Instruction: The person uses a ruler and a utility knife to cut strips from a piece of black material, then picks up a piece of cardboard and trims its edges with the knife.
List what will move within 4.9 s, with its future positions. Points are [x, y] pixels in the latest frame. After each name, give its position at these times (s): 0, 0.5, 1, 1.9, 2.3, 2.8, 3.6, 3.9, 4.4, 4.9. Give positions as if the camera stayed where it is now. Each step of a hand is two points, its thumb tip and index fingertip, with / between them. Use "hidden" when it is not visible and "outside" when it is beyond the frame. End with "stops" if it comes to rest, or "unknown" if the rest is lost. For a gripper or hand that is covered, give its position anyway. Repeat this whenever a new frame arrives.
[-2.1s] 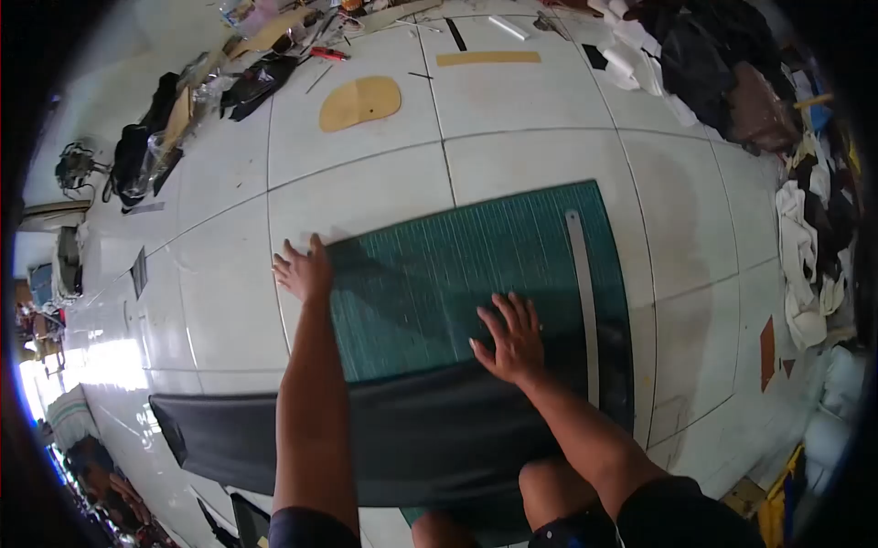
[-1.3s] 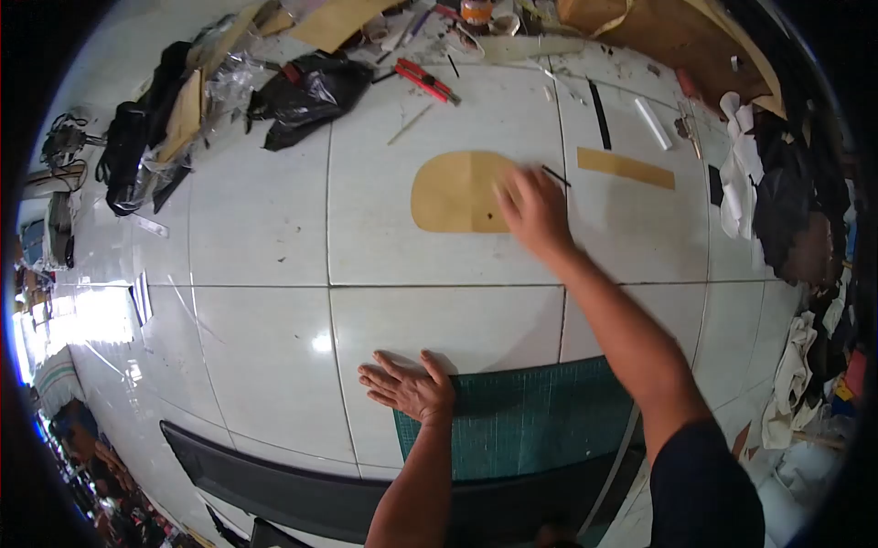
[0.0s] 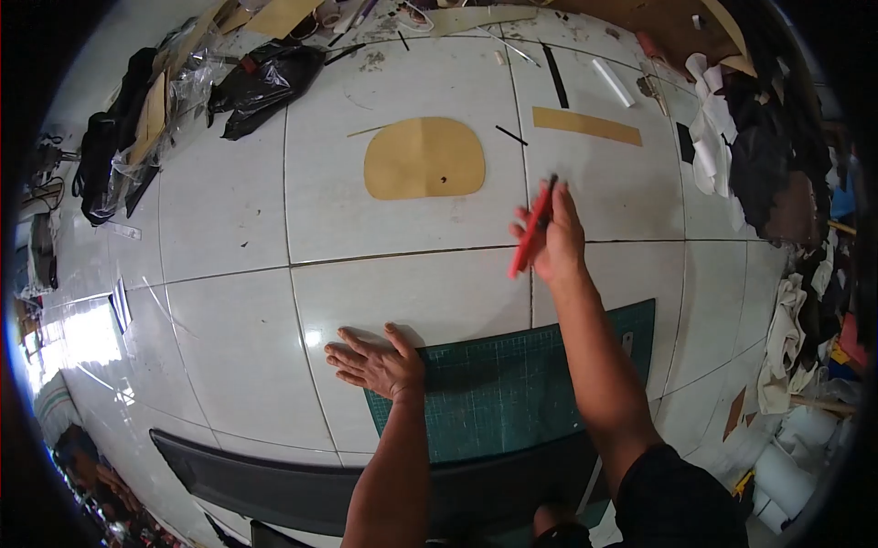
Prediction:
red utility knife: [534, 226] [611, 188] [620, 99] [597, 325] [629, 326] [585, 542] outside outside outside outside
clear plastic blade case: [613, 82] [613, 82] [613, 82] [569, 281] [606, 176] stops
right hand: [556, 186]/[536, 194] [593, 170]/[603, 170] [610, 101]/[622, 86] [572, 321]/[581, 315] [628, 319]/[631, 296] [589, 540]/[591, 518] outside outside outside outside

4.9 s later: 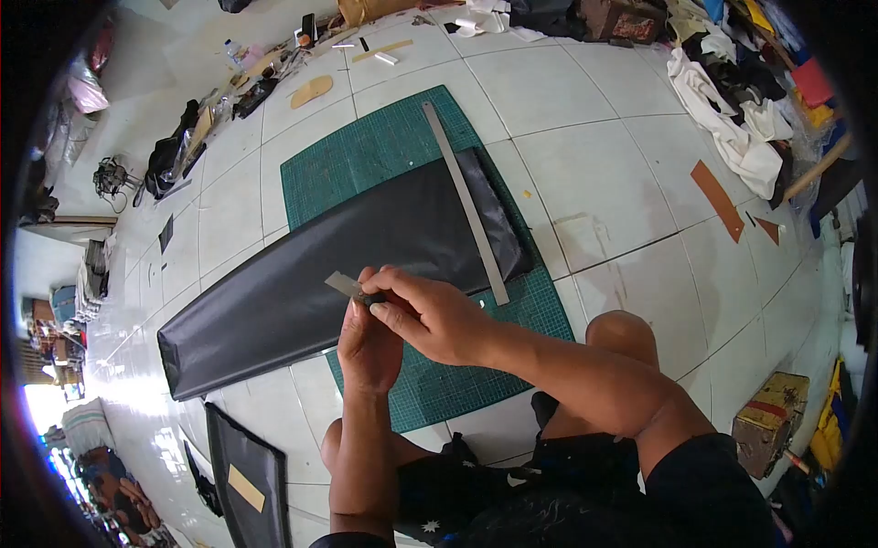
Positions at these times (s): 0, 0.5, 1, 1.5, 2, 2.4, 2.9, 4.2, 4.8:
red utility knife: [368, 297] [381, 295] [393, 216] [560, 213] [555, 277] [508, 294] [523, 291] stops
left hand: [351, 307]/[374, 269] [355, 306]/[373, 269] [315, 324]/[298, 301] [433, 248]/[416, 223] [464, 205]/[446, 166] [468, 205]/[449, 163] [475, 200]/[460, 160] stops
right hand: [369, 320]/[379, 290] [384, 304]/[387, 278] [382, 229]/[394, 210] [536, 202]/[552, 204] [541, 281]/[555, 275] [496, 300]/[514, 284] [505, 292]/[527, 281] stops

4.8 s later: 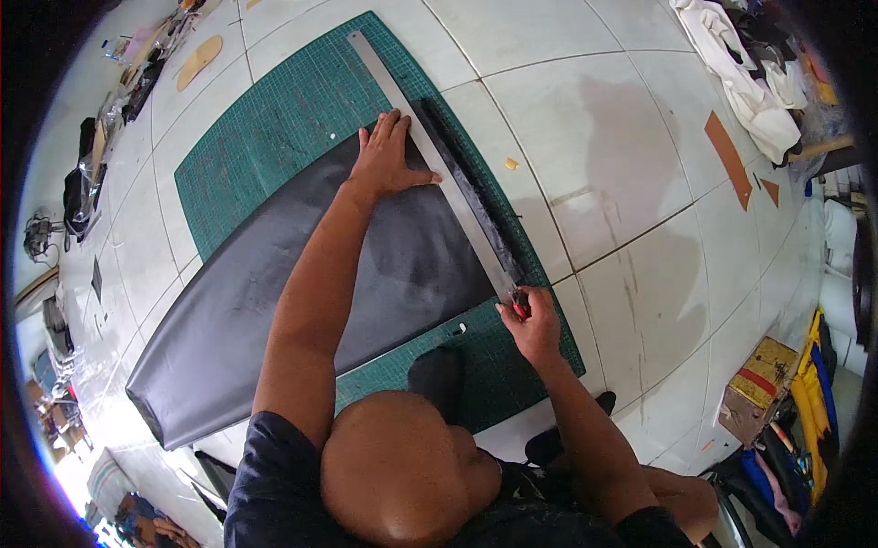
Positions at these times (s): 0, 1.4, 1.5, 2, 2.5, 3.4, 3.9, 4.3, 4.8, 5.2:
red utility knife: [520, 307] [519, 306] [520, 306] [502, 230] [467, 191] [536, 316] [475, 178] [425, 121] [422, 118] [465, 188]
left hand: [436, 183]/[403, 116] [448, 209]/[416, 137] [454, 216]/[417, 134] stops
right hand: [500, 308]/[519, 291] [500, 307]/[519, 291] [500, 307]/[520, 291] [488, 235]/[502, 225] [473, 213]/[483, 204] [541, 339]/[548, 328] [476, 196]/[487, 190] [427, 137]/[441, 132] [424, 135]/[435, 129] [475, 209]/[480, 199]

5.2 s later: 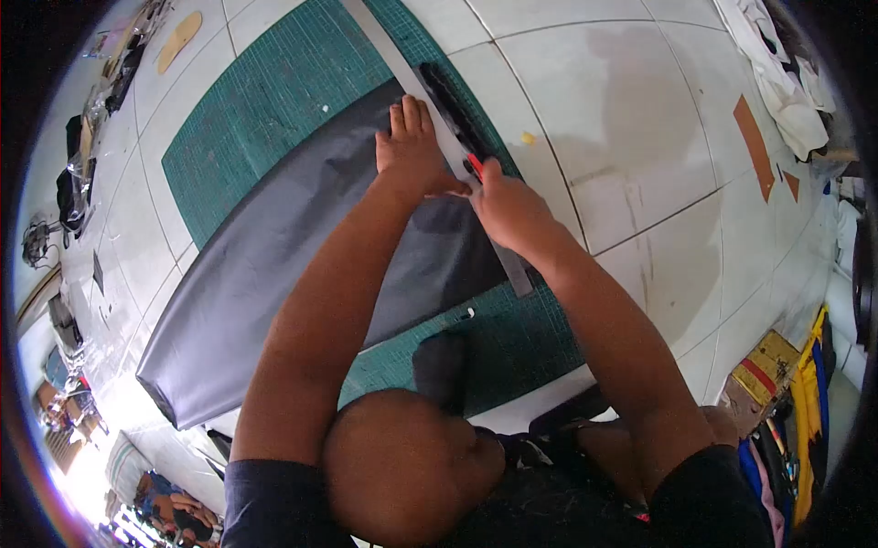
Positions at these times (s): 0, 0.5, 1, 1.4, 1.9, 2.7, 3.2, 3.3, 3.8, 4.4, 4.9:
red utility knife: [476, 166] [547, 308] [507, 270] [605, 152] [423, 95] [464, 146] [564, 291] [574, 255] [644, 133] [434, 87] [428, 100]
bunch of black offcut strips: hidden hidden [461, 130] [509, 134] [509, 129] [509, 129] [509, 129] [509, 129] [502, 111] [504, 99] [504, 99]
right hand: [487, 190]/[493, 177] [552, 332]/[561, 317] [499, 258]/[494, 252] [599, 135]/[589, 141] [426, 113]/[443, 109] [472, 168]/[481, 158] [567, 319]/[582, 306] [554, 274]/[570, 268] [618, 135]/[636, 145] [439, 96]/[450, 95] [427, 113]/[444, 111]

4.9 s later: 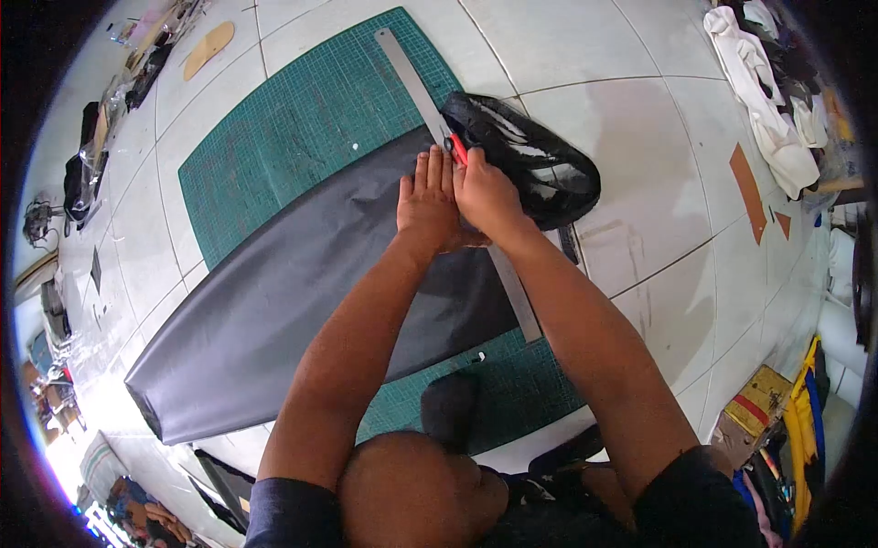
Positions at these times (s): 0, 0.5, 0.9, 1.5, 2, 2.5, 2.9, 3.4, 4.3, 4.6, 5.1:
red utility knife: [458, 151] [460, 141] [462, 149] [496, 191] [624, 148] [503, 206] [557, 226] [457, 144] [524, 258] [566, 168] [774, 207]
bunch of black offcut strips: [532, 160] [532, 160] [532, 160] [523, 159] [542, 153] [553, 152] [553, 152] [553, 152] [553, 152] [554, 149] [705, 186]
right hand: [457, 164]/[472, 163] [463, 161]/[477, 159] [471, 169]/[479, 161] [491, 197]/[487, 192] [619, 129]/[612, 136] [509, 224]/[520, 207] [549, 238]/[561, 237] [465, 168]/[476, 159] [533, 276]/[543, 265] [554, 186]/[584, 168] [754, 201]/[758, 214]

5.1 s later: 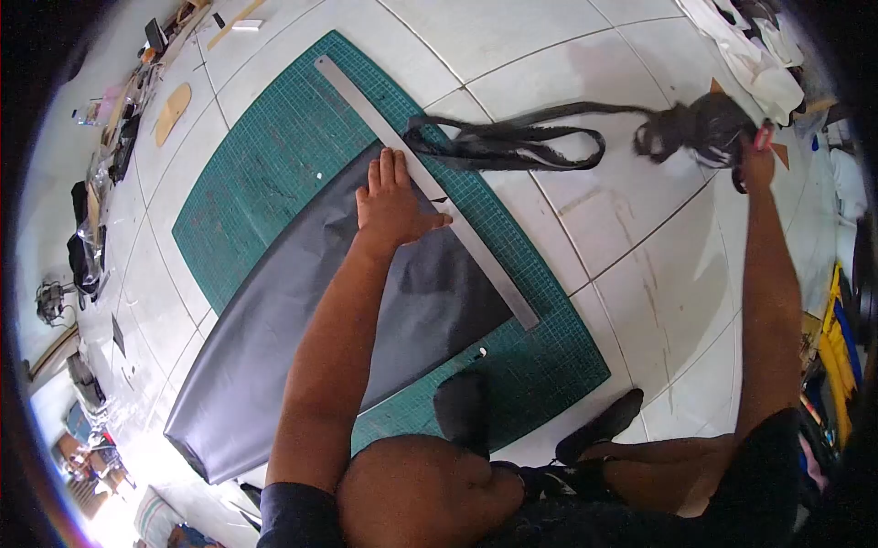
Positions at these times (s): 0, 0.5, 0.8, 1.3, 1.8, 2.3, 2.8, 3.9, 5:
red utility knife: [763, 137] [474, 166] [421, 161] [418, 157] [522, 135] [625, 226] [538, 304] [532, 318] [574, 281]
long steel ruler: [429, 185] [429, 185] [429, 185] [429, 185] [429, 185] [429, 185] [448, 197] [360, 235] [398, 206]
large folded black material: [327, 301] [327, 301] [327, 301] [327, 301] [327, 301] [327, 301] [342, 301] [348, 298] [382, 269]
bunch of black offcut strips: [686, 130] [679, 123] [679, 123] [679, 123] [683, 122] [716, 138] stops
left hand: [445, 222]/[396, 152] [442, 223]/[395, 153] [436, 222]/[396, 152] [438, 222]/[395, 152] [446, 221]/[395, 151] [445, 223]/[396, 155] [375, 200]/[352, 177] [359, 169]/[349, 156] [399, 127]/[384, 121]
right hand: [740, 135]/[749, 148] [479, 194]/[489, 175] [434, 187]/[441, 173] [435, 187]/[439, 174] [503, 137]/[505, 136] [606, 235]/[618, 233] [529, 329]/[544, 307] [508, 307]/[526, 306] [550, 272]/[566, 272]

